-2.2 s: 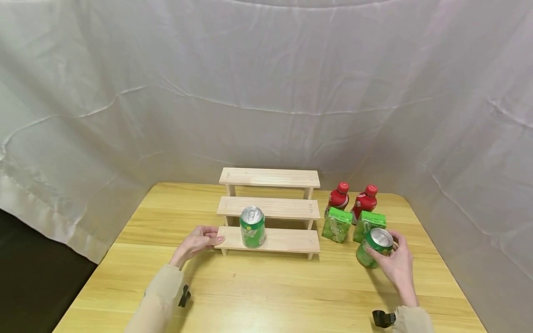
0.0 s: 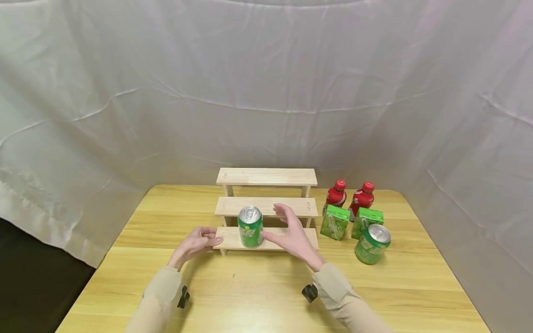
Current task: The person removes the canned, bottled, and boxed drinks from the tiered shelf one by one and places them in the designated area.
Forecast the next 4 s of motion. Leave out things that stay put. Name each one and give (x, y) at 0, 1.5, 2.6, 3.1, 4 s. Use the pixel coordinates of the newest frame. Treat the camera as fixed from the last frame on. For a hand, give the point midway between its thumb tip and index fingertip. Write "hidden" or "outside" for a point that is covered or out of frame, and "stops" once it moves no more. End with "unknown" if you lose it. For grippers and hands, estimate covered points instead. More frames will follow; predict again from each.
green soda can: (250, 227) (251, 227) (290, 222) (329, 226) (341, 238)
right hand: (269, 218) (248, 218) (290, 213) (330, 216) (342, 230)

